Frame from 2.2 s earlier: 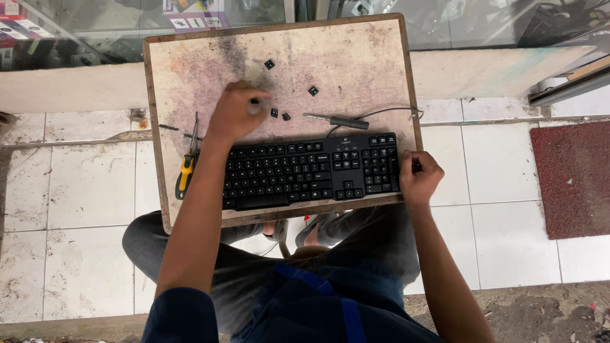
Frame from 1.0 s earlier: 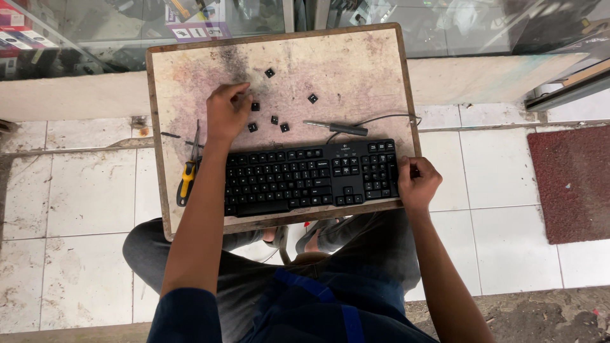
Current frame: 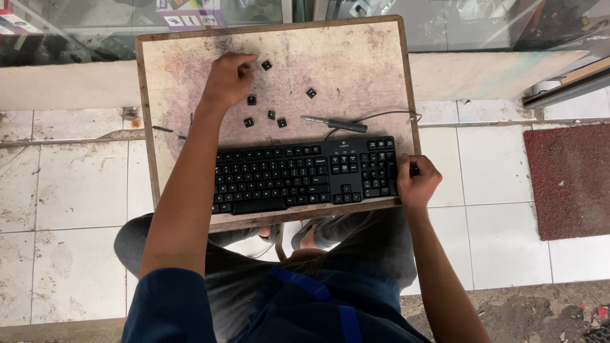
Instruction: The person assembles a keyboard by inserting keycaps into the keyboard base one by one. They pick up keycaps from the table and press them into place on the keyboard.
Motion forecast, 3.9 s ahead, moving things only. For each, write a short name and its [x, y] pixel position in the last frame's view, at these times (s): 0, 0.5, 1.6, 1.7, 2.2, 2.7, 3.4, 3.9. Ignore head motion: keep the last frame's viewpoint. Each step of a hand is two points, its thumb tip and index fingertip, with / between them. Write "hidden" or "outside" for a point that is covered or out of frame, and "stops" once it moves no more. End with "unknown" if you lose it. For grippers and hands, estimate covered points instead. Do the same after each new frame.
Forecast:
black keycap: [266, 65] [268, 67] hidden hidden hidden hidden [378, 217] [390, 173]
left hand: [252, 73]/[258, 57] [265, 70]/[275, 64] [246, 103]/[237, 98] [284, 146]/[280, 141] [363, 217]/[361, 208] [376, 229]/[375, 224] [375, 223]/[375, 212] [347, 170]/[354, 167]
right hand: [406, 155]/[403, 164] [406, 155]/[403, 166] [408, 151]/[405, 161] [407, 151]/[404, 160] [357, 220]/[356, 208] [372, 235]/[371, 223] [380, 225]/[380, 213] [389, 177]/[387, 168]

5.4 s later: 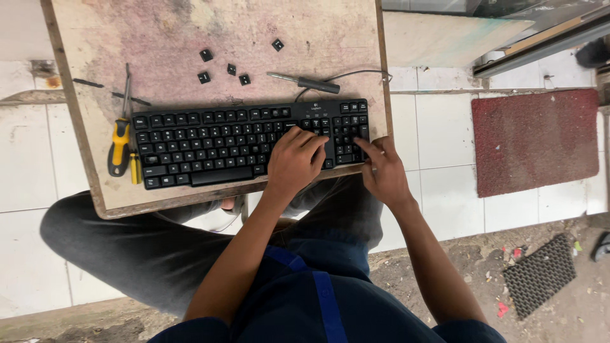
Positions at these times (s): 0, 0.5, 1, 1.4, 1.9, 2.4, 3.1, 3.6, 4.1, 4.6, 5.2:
left hand: [321, 142]/[328, 140] [275, 115]/[281, 109] [204, 65]/[198, 45] [231, 59]/[233, 57] [344, 133]/[348, 135] [341, 134]/[336, 125] [342, 133]/[336, 142] [344, 137]/[347, 139] [242, 92]/[239, 78] [229, 79]/[232, 60] [289, 105]/[297, 102]
right hand: [372, 159]/[356, 138] [370, 162]/[355, 140] [366, 164]/[356, 142] [375, 165]/[371, 138] [372, 163]/[376, 143] [370, 160]/[375, 142] [350, 142]/[368, 127] [350, 145]/[368, 125] [376, 134]/[372, 137] stops

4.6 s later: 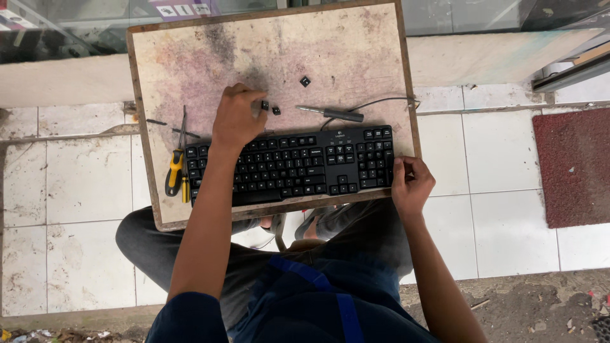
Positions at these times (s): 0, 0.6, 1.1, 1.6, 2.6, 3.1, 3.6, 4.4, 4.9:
black keycap: [265, 105] hidden hidden hidden [377, 178] hidden hidden hidden hidden
left hand: [262, 110]/[265, 94] [313, 131]/[320, 128] [315, 126]/[317, 119] [314, 127]/[315, 120] [378, 179]/[385, 166] [364, 166]/[366, 165] [364, 159]/[363, 158] [361, 166]/[360, 161] [364, 166]/[360, 165]
right hand: [402, 157]/[397, 162] [400, 157]/[397, 161] [400, 158]/[397, 164] [400, 159]/[397, 163] [375, 180]/[375, 171] [385, 171]/[381, 164] stops

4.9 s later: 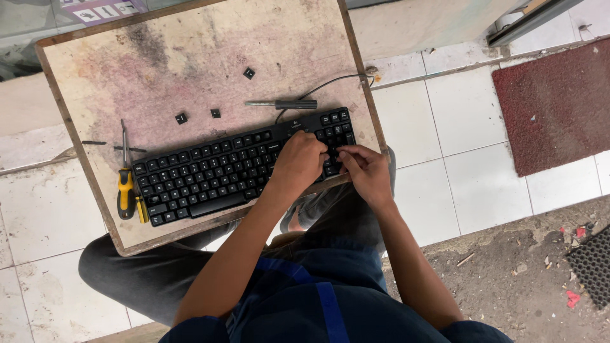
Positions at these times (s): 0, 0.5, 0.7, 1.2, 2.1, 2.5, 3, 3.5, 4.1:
right hand: [343, 154]/[338, 151] [344, 153]/[338, 150] [344, 154]/[338, 151] [337, 155]/[334, 149] [332, 152]/[328, 145] [332, 154]/[331, 149] [335, 154]/[327, 147] [331, 152]/[327, 145] [350, 144]/[349, 140]

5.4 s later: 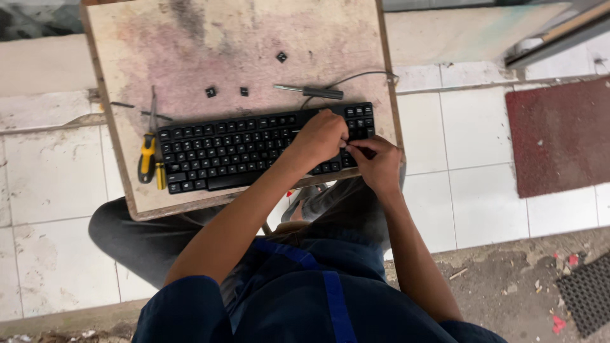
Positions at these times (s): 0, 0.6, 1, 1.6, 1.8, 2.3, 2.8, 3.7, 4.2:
black keycap: [211, 91] [211, 91] [211, 91] [211, 91] [211, 91] [211, 91] [238, 105] [363, 145] [364, 135]
left hand: [348, 146]/[343, 145] [348, 141]/[340, 144] [349, 129]/[337, 135] [346, 140]/[338, 143] [345, 137]/[335, 140] [223, 94]/[208, 80] [249, 103]/[255, 88] [351, 154]/[347, 135] [329, 132]/[331, 128]
right hand: [353, 144]/[352, 140] [353, 143]/[354, 140] [354, 143]/[353, 141] [353, 145]/[353, 144] [354, 145]/[355, 146] [361, 139]/[359, 148] [382, 142]/[377, 142] [362, 154]/[361, 143] [370, 137]/[360, 127]

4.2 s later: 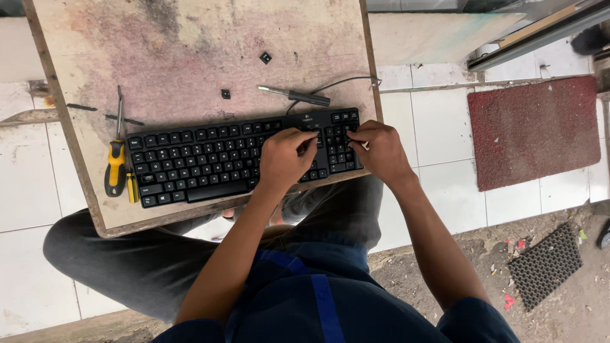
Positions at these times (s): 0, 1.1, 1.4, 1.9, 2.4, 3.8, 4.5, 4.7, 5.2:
black keycap: [226, 93] [226, 93] [226, 93] [226, 93] [226, 93] [226, 93] [233, 97] [224, 100] [345, 136]
left hand: [316, 137]/[317, 133] [298, 137]/[303, 136] [298, 135]/[300, 133] [297, 136]/[300, 135] [297, 135]/[300, 135] [300, 150]/[304, 143] [238, 104]/[234, 82] [228, 101]/[230, 87] [342, 151]/[342, 123]
right hand: [355, 141]/[346, 132] [353, 156]/[347, 136] [354, 155]/[345, 138] [356, 154]/[345, 137] [356, 158]/[346, 142] [355, 161]/[353, 137] [360, 163]/[356, 143] [355, 164]/[353, 144] [357, 150]/[352, 132]

